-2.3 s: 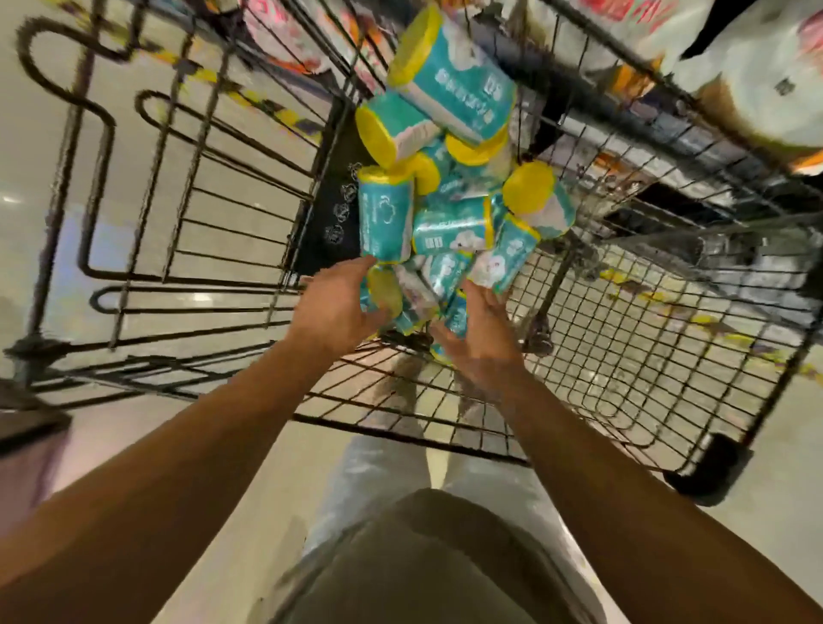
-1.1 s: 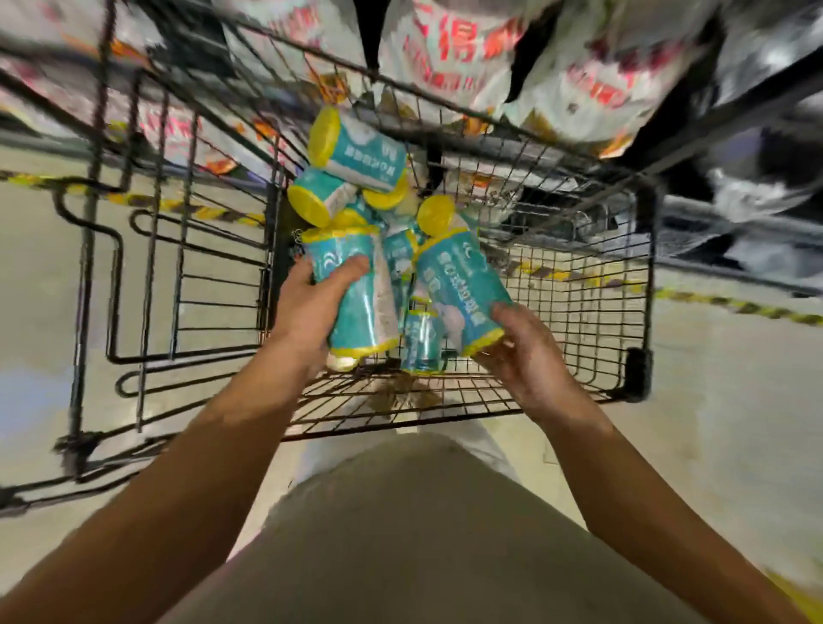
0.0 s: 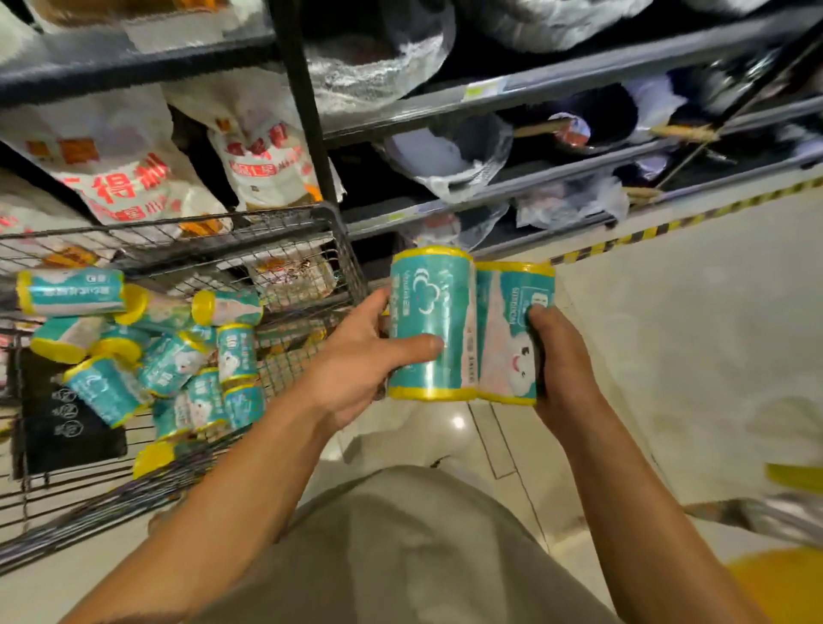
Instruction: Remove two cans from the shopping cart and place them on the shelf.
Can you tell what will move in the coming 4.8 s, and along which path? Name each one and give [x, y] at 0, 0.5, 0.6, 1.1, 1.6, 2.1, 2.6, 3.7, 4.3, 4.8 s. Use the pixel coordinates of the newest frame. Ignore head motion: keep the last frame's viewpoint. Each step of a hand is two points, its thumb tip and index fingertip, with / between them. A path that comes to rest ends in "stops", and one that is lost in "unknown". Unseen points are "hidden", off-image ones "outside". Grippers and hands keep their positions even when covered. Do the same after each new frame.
teal can with yellow ends: [432, 324] [588, 265] [607, 235] [656, 69] outside outside outside outside outside outside
teal can with yellow ends: [513, 332] [671, 278] [687, 250] [723, 87] outside outside outside outside outside outside
left hand: [443, 360]/[430, 299] [583, 285]/[559, 217] [608, 256]/[582, 199] [657, 95]/[642, 63] outside outside outside outside outside outside
right hand: [521, 309]/[502, 310] [667, 278]/[641, 259] [682, 249]/[659, 237] [701, 94]/[702, 87] outside outside outside outside outside outside

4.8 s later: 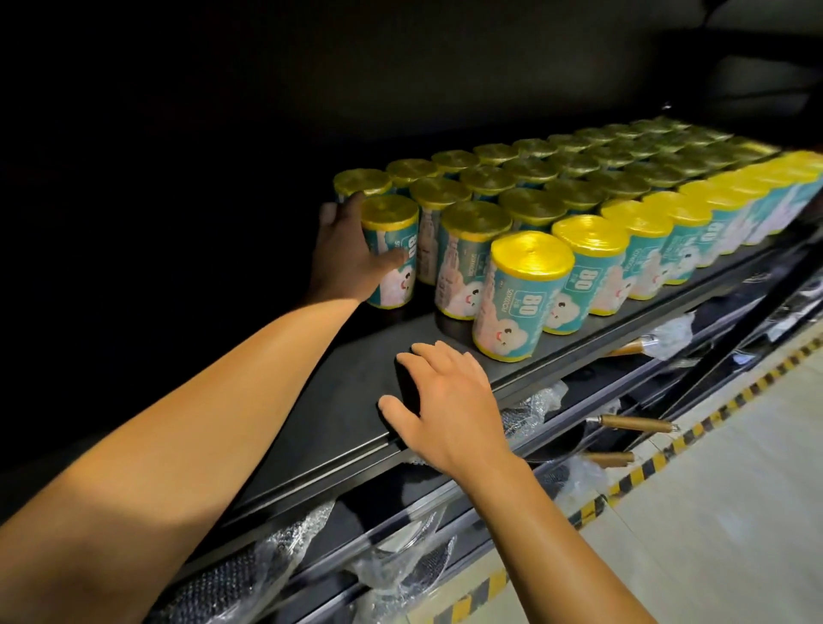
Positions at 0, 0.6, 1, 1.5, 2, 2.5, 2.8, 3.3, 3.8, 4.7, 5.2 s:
teal can with yellow ends: [390, 251] [389, 246] [385, 232] stops
left hand: [402, 251]/[364, 191] [394, 249]/[353, 187] [394, 303]/[341, 267] outside unknown
right hand: [387, 394]/[403, 355] [402, 407]/[398, 357] [426, 434]/[419, 378] outside unknown

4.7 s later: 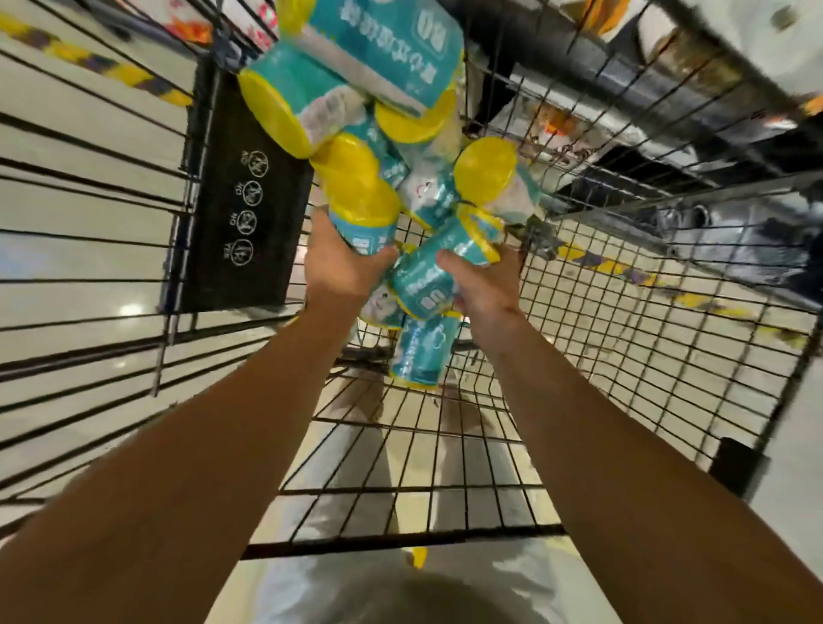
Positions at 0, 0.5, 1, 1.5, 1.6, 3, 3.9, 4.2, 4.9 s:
teal can with yellow ends: [364, 221] [423, 324] [782, 536] outside outside hidden hidden hidden hidden
teal can with yellow ends: [444, 264] [554, 281] outside outside outside outside hidden hidden hidden
left hand: [398, 247]/[352, 222] [459, 326]/[431, 291] [790, 500]/[756, 422] outside outside unknown
right hand: [432, 251]/[469, 244] [577, 274]/[564, 271] outside outside outside outside unknown

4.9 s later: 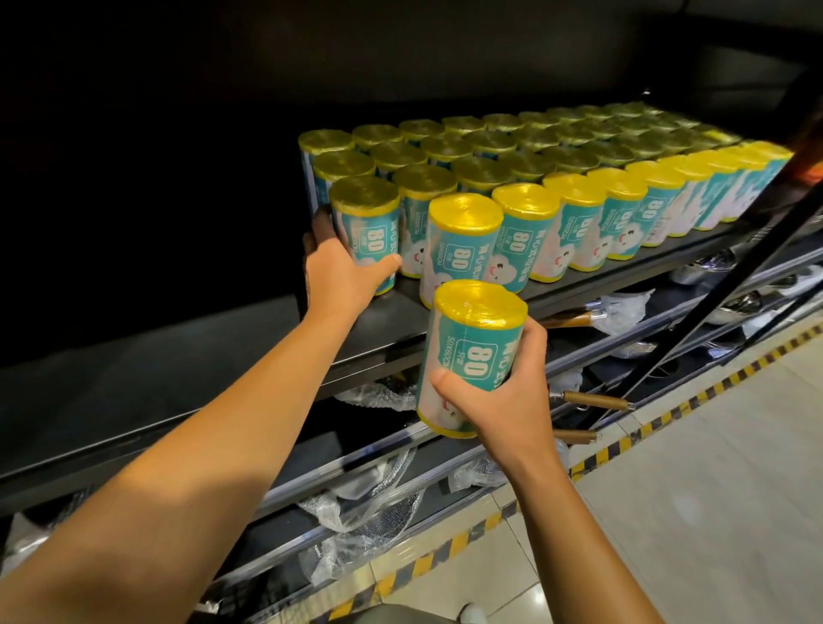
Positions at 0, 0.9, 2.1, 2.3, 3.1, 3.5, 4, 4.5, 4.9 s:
teal can with yellow ends: [368, 234] [358, 213] stops
teal can with yellow ends: [471, 359] [403, 277] [389, 249] stops
left hand: [403, 256]/[336, 236] [334, 402]/[317, 363] [352, 455]/[315, 396] [339, 580]/[289, 520] unknown
right hand: [435, 379]/[491, 316] [379, 327]/[432, 277] [396, 376]/[437, 323] [377, 536]/[399, 447] unknown

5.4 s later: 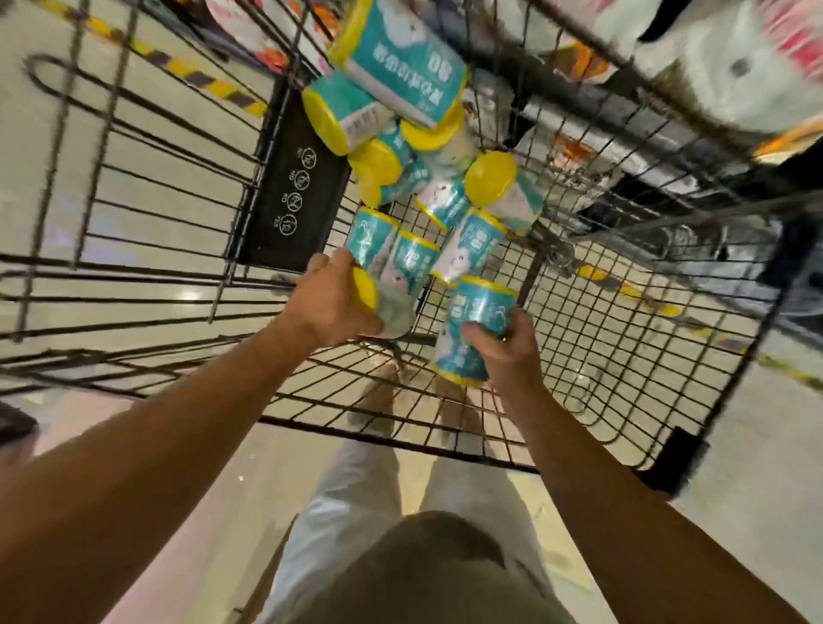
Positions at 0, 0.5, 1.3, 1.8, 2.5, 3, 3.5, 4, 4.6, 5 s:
teal can with yellow ends: [383, 302] [533, 434] outside outside hidden hidden hidden hidden hidden hidden
teal can with yellow ends: [473, 331] [765, 473] outside outside outside hidden hidden hidden hidden hidden
left hand: [383, 330]/[356, 271] [533, 432]/[509, 203] outside outside unknown
right hand: [456, 329]/[484, 308] [802, 458]/[717, 356] outside outside outside unknown

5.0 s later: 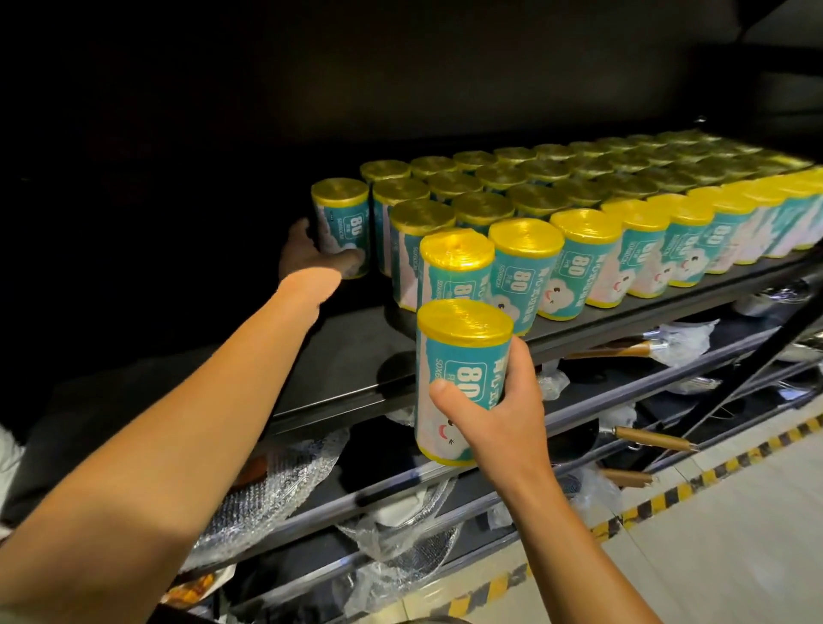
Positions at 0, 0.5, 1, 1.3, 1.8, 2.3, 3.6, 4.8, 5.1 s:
teal can with yellow ends: [342, 226] [342, 200] [342, 200] [342, 200] [342, 200] [342, 200] [342, 200] hidden hidden
teal can with yellow ends: [462, 382] [367, 368] [350, 287] [357, 278] [356, 256] [353, 244] [375, 276] hidden hidden
left hand: [360, 251]/[314, 225] [396, 347]/[352, 269] [363, 271]/[333, 236] [366, 262]/[328, 210] [366, 240]/[326, 195] [365, 230]/[327, 191] [388, 546]/[333, 485] unknown
right hand: [434, 390]/[466, 339] [355, 393]/[382, 317] [368, 409]/[379, 368] [368, 407]/[378, 367] [368, 406]/[378, 366] [369, 407]/[377, 366] [404, 571]/[409, 476] unknown

